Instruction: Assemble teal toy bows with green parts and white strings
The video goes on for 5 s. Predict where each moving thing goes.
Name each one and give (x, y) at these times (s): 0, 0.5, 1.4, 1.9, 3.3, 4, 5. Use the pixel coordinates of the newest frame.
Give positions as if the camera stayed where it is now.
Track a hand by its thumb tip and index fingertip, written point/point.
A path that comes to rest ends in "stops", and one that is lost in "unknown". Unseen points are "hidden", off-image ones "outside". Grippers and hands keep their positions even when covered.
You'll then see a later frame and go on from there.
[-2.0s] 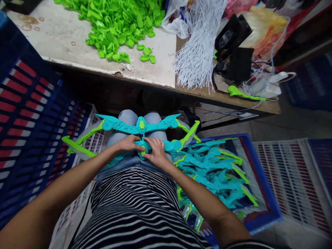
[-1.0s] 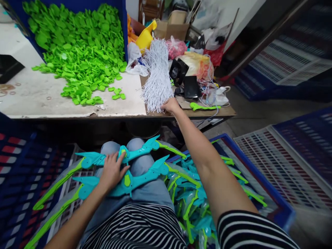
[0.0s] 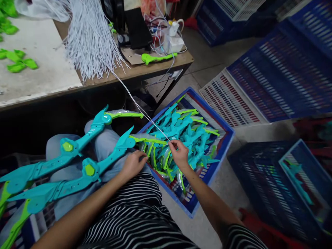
teal toy bow with green limbs: (67, 149) (67, 149) (67, 149) (67, 149) (67, 149) (74, 144) (76, 147)
white string: (140, 109) (134, 108) (146, 104) (136, 108) (138, 124) (66, 157) (29, 180)
white string: (139, 109) (136, 115) (125, 177) (135, 172) (135, 172) (135, 172) hidden
left hand: (147, 157)/(148, 158) (156, 152)/(156, 149) unknown
right hand: (169, 142)/(169, 144) (166, 145)/(164, 147) (167, 145)/(169, 147) (163, 133)/(165, 134) (143, 122)/(144, 116) (96, 136)/(90, 130) (53, 159)/(56, 154)

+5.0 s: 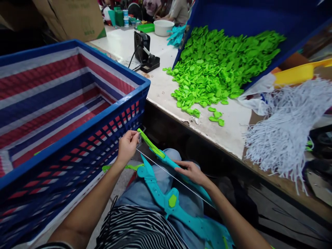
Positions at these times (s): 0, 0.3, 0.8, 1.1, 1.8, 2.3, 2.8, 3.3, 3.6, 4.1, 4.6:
teal toy bow with green limbs: (184, 176) (184, 177) (184, 176) (183, 176) (178, 173) (189, 180) (198, 179) (198, 180) (196, 180) (193, 182) (188, 178)
white string: (175, 178) (175, 179) (175, 178) (175, 177) (171, 175) (197, 181) (218, 180) (223, 182) (221, 183) (216, 199) hidden
left hand: (139, 134)/(139, 136) (138, 135)/(138, 137) (139, 134)/(138, 135) (143, 133)/(140, 129) (144, 135)/(140, 134) (151, 130)/(152, 133) (152, 127)/(148, 128) (151, 129)/(150, 129) (153, 131)/(153, 132) (150, 140)/(150, 141) (128, 188)/(129, 180)
right hand: (174, 168)/(169, 161) (174, 169)/(169, 161) (174, 168)/(169, 161) (174, 170)/(169, 163) (143, 135)/(142, 137) (163, 115)/(162, 119) (152, 126)/(149, 129) (150, 128)/(146, 127) (155, 131)/(150, 133) (153, 138)/(150, 141) (130, 161)/(125, 157)

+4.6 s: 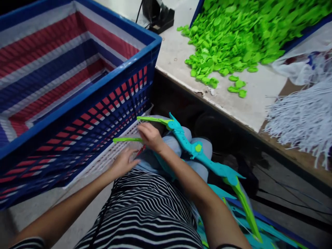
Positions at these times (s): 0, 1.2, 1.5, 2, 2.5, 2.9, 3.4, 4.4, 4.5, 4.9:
teal toy bow with green limbs: (175, 174) (177, 175) (177, 175) (183, 180) (186, 191) (186, 192) (185, 193) (183, 194) (186, 192) (188, 189)
white string: hidden (185, 204) (184, 203) (173, 199) (150, 182) (155, 178) (159, 180) (168, 175) (174, 156) (174, 184)
left hand: (138, 155)/(139, 149) (131, 169)/(131, 168) (134, 174)/(133, 176) (153, 166)/(154, 169) (134, 132)/(132, 135) (137, 124)/(136, 127) (139, 122)/(136, 123) (144, 123)/(146, 124) (148, 123)/(153, 125) (142, 108)/(142, 110)
right hand: (139, 130)/(135, 127) (137, 137)/(136, 128) (137, 137)/(136, 128) (137, 141)/(135, 132) (147, 139)/(144, 133) (147, 140)/(144, 133) (145, 141)/(143, 133) (168, 96)/(167, 102) unknown

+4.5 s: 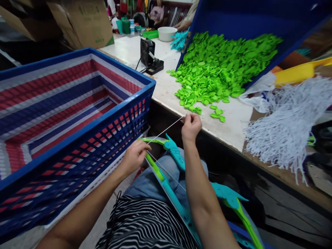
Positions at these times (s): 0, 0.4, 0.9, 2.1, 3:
teal toy bow with green limbs: (186, 216) (188, 212) (188, 214) (189, 228) (187, 215)
white string: (171, 176) (174, 206) (175, 205) (164, 208) (195, 185)
left hand: (147, 146)/(151, 147) (142, 133)/(142, 134) (149, 136)/(145, 138) (146, 148)/(146, 151) (177, 197)/(181, 188)

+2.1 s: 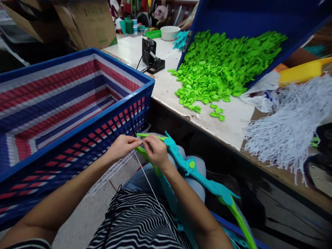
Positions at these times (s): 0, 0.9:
teal toy bow with green limbs: (191, 166) (195, 180)
teal toy bow with green limbs: (179, 218) (182, 210)
white string: (157, 199) (191, 182)
left hand: (142, 143)/(143, 146) (172, 192)/(177, 185)
right hand: (144, 142)/(141, 144) (190, 181)/(188, 172)

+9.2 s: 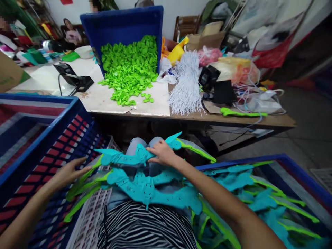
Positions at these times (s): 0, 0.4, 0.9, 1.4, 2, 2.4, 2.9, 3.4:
teal toy bow with green limbs: (141, 156) (144, 150) (145, 149) (151, 145) stops
small green plastic cap: hidden hidden (156, 107) (157, 107) (149, 143) (149, 145) hidden hidden
right hand: (147, 164)/(146, 150) (149, 119)/(149, 119) (156, 103)/(155, 106) (155, 107)/(153, 106) (149, 146)/(146, 145) (148, 147)/(149, 140) (150, 137)/(149, 135) (147, 101)/(148, 104)

